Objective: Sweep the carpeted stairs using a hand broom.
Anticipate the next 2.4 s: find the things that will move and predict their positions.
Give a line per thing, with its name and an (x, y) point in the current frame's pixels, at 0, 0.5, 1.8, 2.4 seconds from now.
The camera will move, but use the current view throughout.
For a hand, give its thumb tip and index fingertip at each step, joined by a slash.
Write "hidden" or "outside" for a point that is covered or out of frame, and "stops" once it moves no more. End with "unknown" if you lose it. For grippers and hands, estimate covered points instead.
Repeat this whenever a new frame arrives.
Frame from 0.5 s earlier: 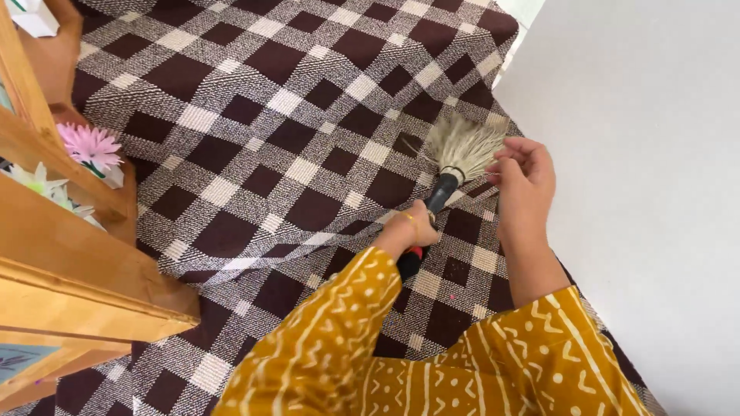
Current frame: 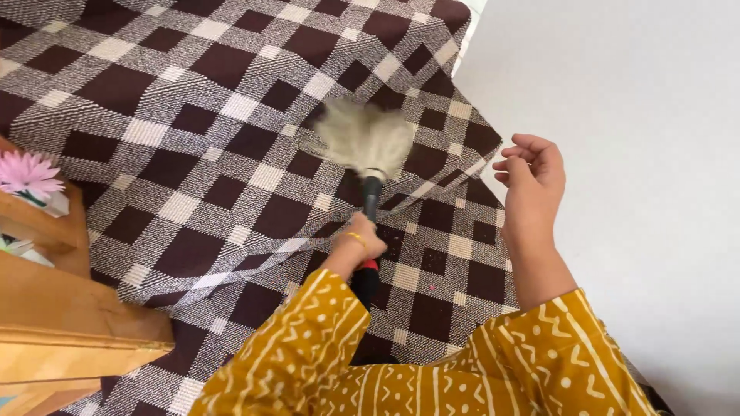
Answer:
hand broom with black handle and straw bristles: (371, 188) (381, 146) (382, 157) (374, 172)
left hand: (378, 245)/(360, 220) (375, 202)/(353, 180) (379, 203)/(363, 180) (314, 221)/(312, 202)
right hand: (513, 158)/(515, 140) (525, 166)/(527, 146) (546, 181)/(548, 161) (504, 174)/(505, 153)

